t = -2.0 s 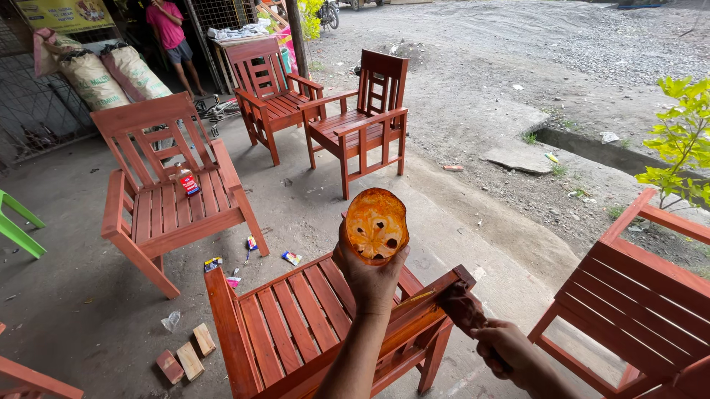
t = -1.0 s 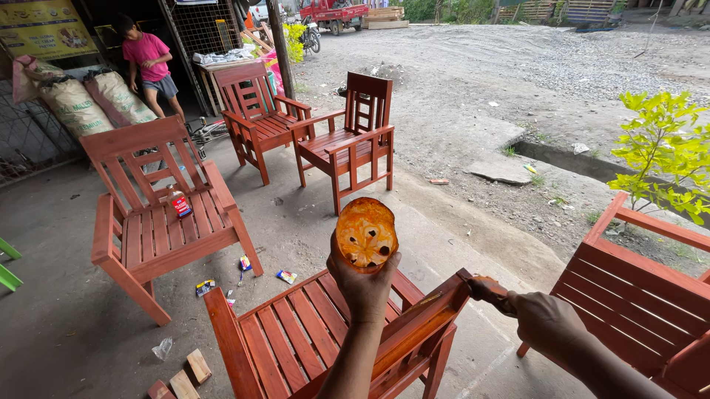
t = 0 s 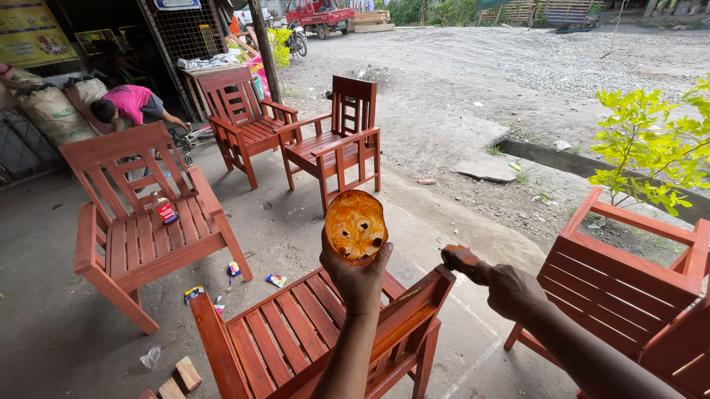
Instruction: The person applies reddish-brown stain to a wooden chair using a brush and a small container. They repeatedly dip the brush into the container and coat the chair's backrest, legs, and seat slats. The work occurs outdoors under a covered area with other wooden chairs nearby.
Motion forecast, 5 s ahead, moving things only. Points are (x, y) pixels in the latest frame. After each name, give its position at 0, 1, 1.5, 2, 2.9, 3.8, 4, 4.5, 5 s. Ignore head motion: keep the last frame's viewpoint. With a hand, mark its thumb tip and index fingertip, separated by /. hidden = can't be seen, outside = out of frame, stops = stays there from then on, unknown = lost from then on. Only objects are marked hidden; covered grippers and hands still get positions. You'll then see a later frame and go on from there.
small orange-stained plastic container: (355, 227) (290, 250) (264, 256) (277, 255) (282, 264) (208, 318) (185, 328) (194, 325) (230, 295)
paintbrush with yellow and black handle: (470, 266) (329, 373) (366, 341) (405, 308) (432, 285) (408, 330) (375, 356) outside (451, 307)
left hand: (389, 246)/(327, 226) (325, 274)/(254, 247) (301, 277)/(227, 259) (316, 269)/(242, 264) (321, 279)/(245, 276) (256, 325)/(165, 333) (236, 337)/(139, 347) (242, 338)/(147, 336) (274, 306)/(193, 306)
right hand: (503, 287)/(481, 272) (353, 377)/(343, 359) outside (438, 318)/(405, 303) (437, 277)/(432, 274) (405, 327)/(404, 320) (370, 355)/(370, 347) outside (448, 312)/(447, 306)

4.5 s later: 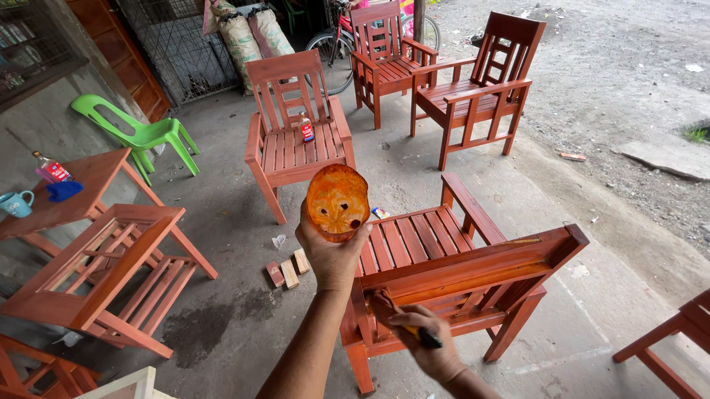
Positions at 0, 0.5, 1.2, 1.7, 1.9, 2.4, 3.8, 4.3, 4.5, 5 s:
small orange-stained plastic container: (337, 202) (365, 189) (332, 212) (314, 224) (323, 218) (345, 219) (369, 218) (366, 224) (376, 237) (389, 268)
paintbrush with yellow and black handle: (401, 318) (574, 273) (482, 295) (406, 320) (469, 304) (579, 277) (571, 265) (579, 229) (548, 236) (484, 235)
left hand: (369, 224)/(306, 198) (397, 209)/(338, 188) (364, 232)/(302, 211) (347, 243)/(288, 221) (357, 237)/(298, 216) (377, 241)/(316, 218) (402, 239)/(339, 220) (399, 242)/(349, 224) (408, 258)/(353, 227) (411, 282)/(385, 243)
right hand: (394, 330)/(392, 319) (568, 277)/(569, 271) (467, 298)/(469, 294) (403, 330)/(400, 327) (465, 312)/(465, 306) (570, 274)/(573, 272) (563, 267)/(564, 262) (570, 232)/(570, 234) (539, 244)/(538, 242) (485, 256)/(479, 247)

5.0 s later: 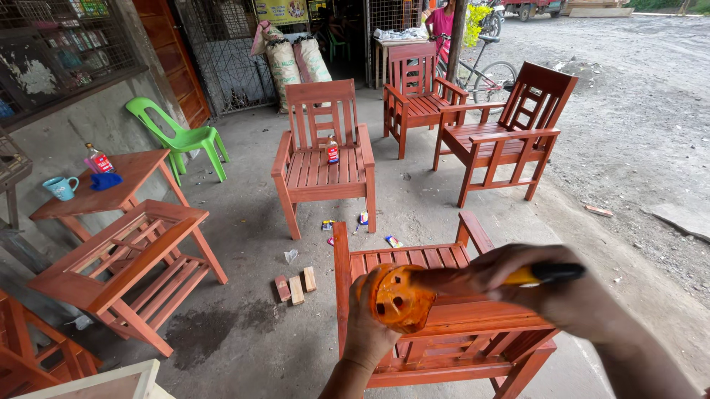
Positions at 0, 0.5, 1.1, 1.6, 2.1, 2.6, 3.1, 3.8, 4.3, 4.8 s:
small orange-stained plastic container: (397, 297) (387, 308) (400, 312) (412, 321) (385, 284) (400, 276) (437, 279) (445, 291) (443, 305) (432, 307)
paintbrush with yellow and black handle: (494, 277) (400, 309) (420, 320) (431, 339) (492, 267) (581, 281) (579, 316) (562, 297) (488, 308) (453, 314)
left hand: (418, 314)/(396, 272) (415, 333)/(389, 283) (426, 342)/(408, 288) (418, 345)/(408, 294) (395, 319)/(365, 266) (414, 308)/(377, 258) (447, 315)/(414, 259) (459, 319)/(430, 264) (452, 325)/(431, 273) (451, 336)/(428, 278)
right hand: (493, 298)/(488, 289) (393, 322)/(387, 324) (413, 333)/(407, 331) (413, 341)/(410, 338) (500, 268)/(501, 260) (586, 284)/(594, 281) (574, 323)/(575, 317) (557, 302)/(558, 293) (495, 327)/(493, 326) (441, 323)/(442, 329)

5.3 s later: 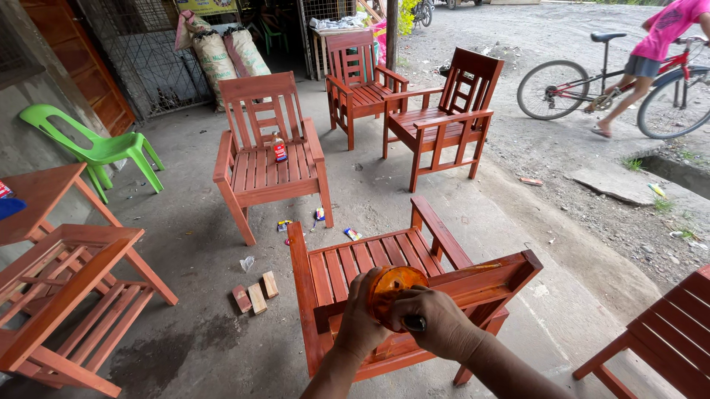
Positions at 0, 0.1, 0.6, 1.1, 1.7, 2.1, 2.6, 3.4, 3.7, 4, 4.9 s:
small orange-stained plastic container: (394, 293) (393, 294) (395, 299) (393, 296) (400, 301) (399, 299) (421, 279) (424, 276) stops
paintbrush with yellow and black handle: (408, 316) (409, 320) (419, 310) (405, 325) (413, 327) (467, 290) (545, 275) (536, 273) (543, 278) (553, 263) (508, 264)
left hand: (406, 322)/(378, 268) (408, 326)/(377, 270) (413, 331)/(380, 275) (406, 329)/(374, 274) (408, 329)/(380, 274) (413, 330)/(382, 270) (435, 310)/(405, 256) stops
right hand: (405, 322)/(401, 327) (402, 325)/(400, 328) (411, 322)/(412, 325) (402, 326)/(398, 333) (411, 339)/(401, 334) (471, 296)/(474, 293) (565, 275)/(568, 271) (538, 269)/(546, 267) (543, 269)/(548, 268) (550, 267)/(554, 263) (503, 265)/(502, 267)

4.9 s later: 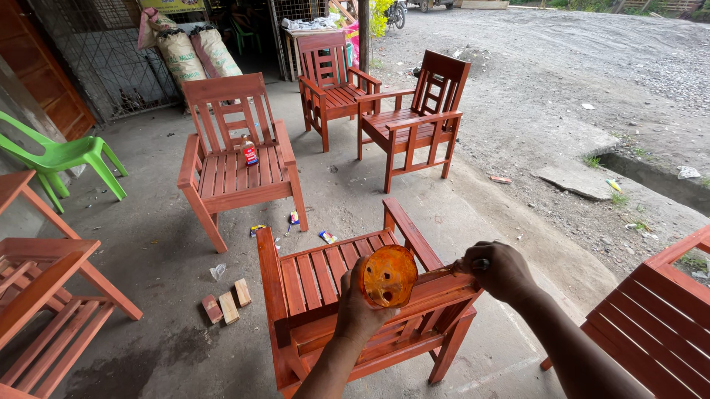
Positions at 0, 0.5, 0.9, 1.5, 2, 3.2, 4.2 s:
paintbrush with yellow and black handle: (470, 265) (475, 257) (480, 253) (499, 251) (490, 260) (491, 253) (462, 261)
right hand: (465, 266)/(465, 268) (473, 260)/(471, 257) (478, 255)/(478, 253) (496, 256)/(497, 252) (488, 265)/(489, 263) (484, 255)/(485, 257) (455, 262)/(459, 265)

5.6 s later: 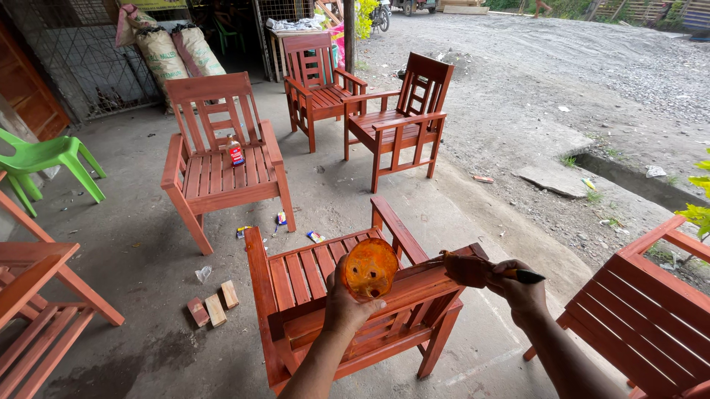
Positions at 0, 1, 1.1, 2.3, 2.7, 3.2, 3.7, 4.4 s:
small orange-stained plastic container: (369, 269) (371, 271) (371, 270) (343, 263) (340, 268) (346, 259) (381, 236) (403, 223)
paintbrush with yellow and black handle: (491, 273) (437, 254) (456, 243) (436, 317) (366, 342) (379, 334) (477, 293) (477, 256)
left hand: (385, 305)/(349, 255) (386, 305)/(350, 255) (386, 307)/(351, 256) (365, 298)/(326, 251) (359, 305)/(324, 253) (367, 296)/(328, 246) (405, 270)/(363, 224) (425, 258)/(385, 213)
right hand: (489, 274)/(494, 272) (437, 259)/(436, 255) (454, 249)/(455, 243) (435, 308)/(444, 312) (363, 340)/(370, 340) (381, 322)/(386, 323) (472, 285)/(476, 287) (471, 262)/(470, 266)

